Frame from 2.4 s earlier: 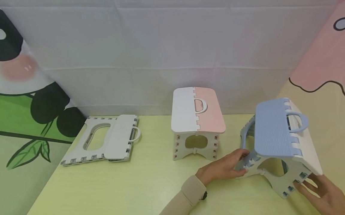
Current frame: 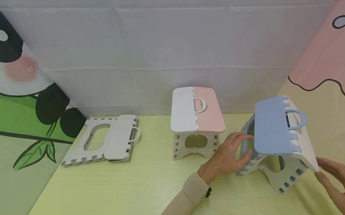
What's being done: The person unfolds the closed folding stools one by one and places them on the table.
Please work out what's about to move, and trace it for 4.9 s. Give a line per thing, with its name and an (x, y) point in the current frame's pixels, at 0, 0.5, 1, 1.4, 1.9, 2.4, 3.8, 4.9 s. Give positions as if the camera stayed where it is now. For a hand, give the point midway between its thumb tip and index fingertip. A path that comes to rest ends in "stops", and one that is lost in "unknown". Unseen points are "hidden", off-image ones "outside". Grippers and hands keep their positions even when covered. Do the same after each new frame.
left hand: (246, 145) (254, 145) (263, 147) (270, 148) (273, 150) (272, 150) (270, 149) (268, 149)

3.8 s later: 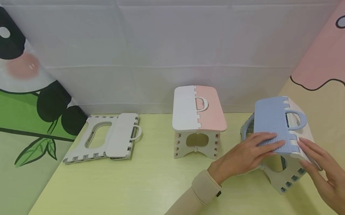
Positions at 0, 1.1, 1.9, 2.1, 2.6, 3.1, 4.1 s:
blue and white folding stool: (279, 139) (279, 139) (279, 138) (279, 136) (278, 134) (276, 131) (274, 124)
left hand: (271, 148) (269, 149) (270, 148) (270, 147) (269, 144) (267, 140) (267, 132)
right hand: (297, 150) (292, 155) (292, 156) (292, 154) (292, 150) (290, 147) (288, 138)

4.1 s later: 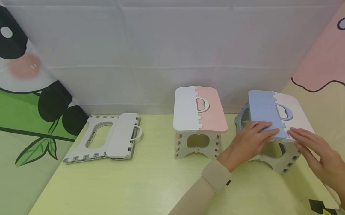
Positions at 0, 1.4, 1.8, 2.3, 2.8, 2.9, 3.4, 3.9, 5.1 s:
left hand: (268, 134) (270, 127) (268, 127) (264, 131) (260, 141) (259, 142) (250, 147) (241, 150) (220, 158)
right hand: (289, 140) (287, 130) (288, 131) (290, 135) (281, 144) (278, 146) (265, 152) (251, 154) (228, 161)

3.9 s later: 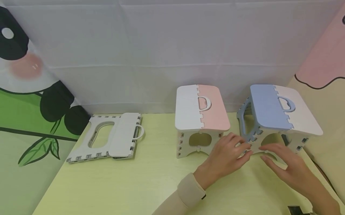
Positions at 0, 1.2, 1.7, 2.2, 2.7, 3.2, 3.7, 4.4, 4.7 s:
left hand: (244, 149) (222, 157) (213, 159) (204, 159) (195, 159) (184, 158) (175, 158) (161, 156) (156, 157)
right hand: (254, 153) (230, 160) (223, 161) (214, 161) (206, 162) (196, 163) (190, 162) (178, 161) (174, 160)

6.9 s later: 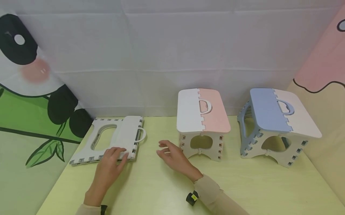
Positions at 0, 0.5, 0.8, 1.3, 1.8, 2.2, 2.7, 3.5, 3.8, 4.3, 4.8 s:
left hand: (122, 152) (117, 151) (114, 151) (109, 151) (105, 151) (100, 150) (95, 150) (95, 152) (97, 153) stops
right hand: (153, 146) (151, 145) (149, 144) (146, 142) (144, 140) (141, 139) (139, 139) stops

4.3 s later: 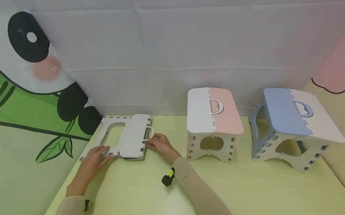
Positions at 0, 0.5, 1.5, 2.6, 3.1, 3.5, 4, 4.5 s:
white folding stool: (122, 138) (123, 137) (124, 138) (125, 139) (127, 140) (128, 139) (129, 139) (131, 138)
left hand: (107, 152) (107, 152) (110, 153) (110, 154) (111, 156) (112, 156) (114, 157) (116, 157)
right hand: (145, 137) (146, 137) (148, 136) (150, 135) (151, 134) (152, 133) (153, 130) (153, 128)

